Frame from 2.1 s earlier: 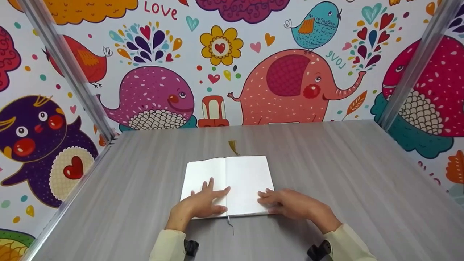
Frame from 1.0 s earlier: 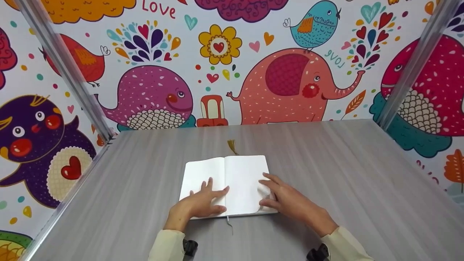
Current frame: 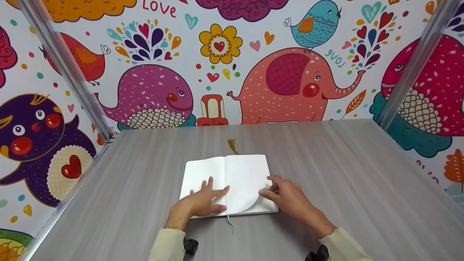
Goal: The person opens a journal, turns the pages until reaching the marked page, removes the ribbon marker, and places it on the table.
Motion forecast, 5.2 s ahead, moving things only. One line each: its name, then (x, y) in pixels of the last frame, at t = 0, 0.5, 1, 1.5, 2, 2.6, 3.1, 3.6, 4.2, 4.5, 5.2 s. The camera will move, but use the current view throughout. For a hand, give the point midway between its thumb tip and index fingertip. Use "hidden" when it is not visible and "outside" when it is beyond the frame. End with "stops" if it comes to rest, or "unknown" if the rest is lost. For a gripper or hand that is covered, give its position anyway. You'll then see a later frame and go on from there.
right hand: (263, 188) (266, 180) (270, 182) (268, 186) (267, 186) (267, 184) (265, 179) (259, 173) (251, 171) (245, 170) (231, 178)

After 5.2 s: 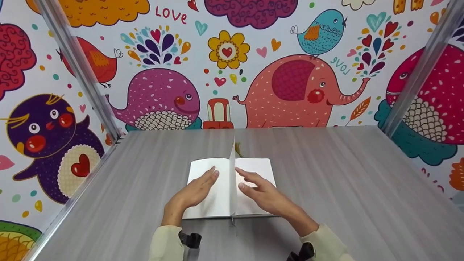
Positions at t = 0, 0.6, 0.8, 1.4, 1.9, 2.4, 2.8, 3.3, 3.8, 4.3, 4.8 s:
left hand: (217, 174) (208, 168) (201, 165) (202, 161) (211, 174) (213, 186) (214, 193) (216, 196) stops
right hand: (236, 180) (226, 196) (224, 201) (222, 217) (223, 224) (226, 227) unknown

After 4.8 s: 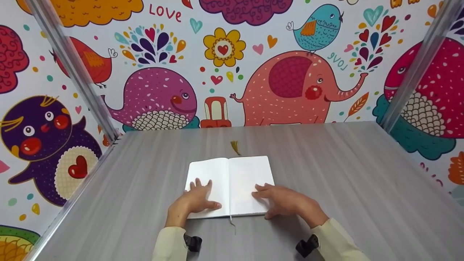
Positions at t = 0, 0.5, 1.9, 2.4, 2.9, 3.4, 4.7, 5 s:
right hand: (259, 209) (260, 209) (270, 179) (274, 176) (270, 177) (269, 175) (251, 174) (244, 178)

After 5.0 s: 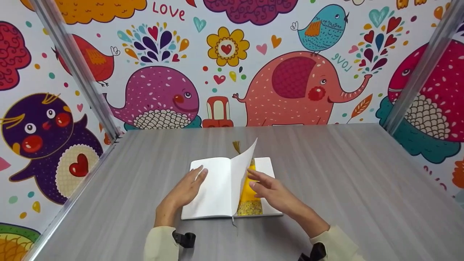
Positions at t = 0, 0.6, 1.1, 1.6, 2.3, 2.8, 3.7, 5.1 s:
left hand: (204, 172) (191, 168) (188, 166) (188, 166) (206, 178) (211, 186) (212, 192) (214, 196)
right hand: (247, 179) (230, 196) (227, 211) (226, 220) (225, 224) unknown

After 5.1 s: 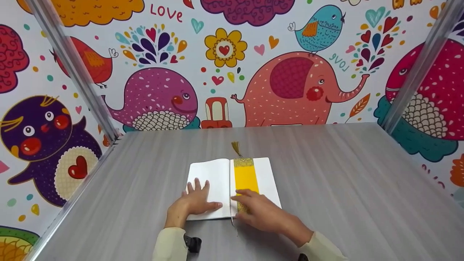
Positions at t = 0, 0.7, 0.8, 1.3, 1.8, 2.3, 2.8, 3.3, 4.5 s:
yellow ribbon bookmark with gold tassel: (246, 185) (246, 185) (246, 185) (247, 186) (247, 187) (245, 184) (247, 183) (244, 183) (256, 169)
right hand: (233, 211) (249, 192) (251, 192) (252, 189) (253, 196) (253, 196) (254, 191) (252, 188) (264, 173)

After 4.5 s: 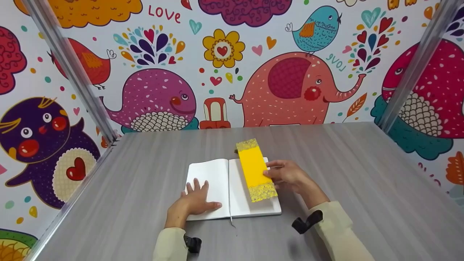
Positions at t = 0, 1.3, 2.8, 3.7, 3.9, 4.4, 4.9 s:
yellow ribbon bookmark with gold tassel: (255, 169) (294, 161) (350, 169) (348, 174) stops
right hand: (263, 172) (302, 165) (357, 175) (360, 182) (360, 182) (358, 183) (354, 175)

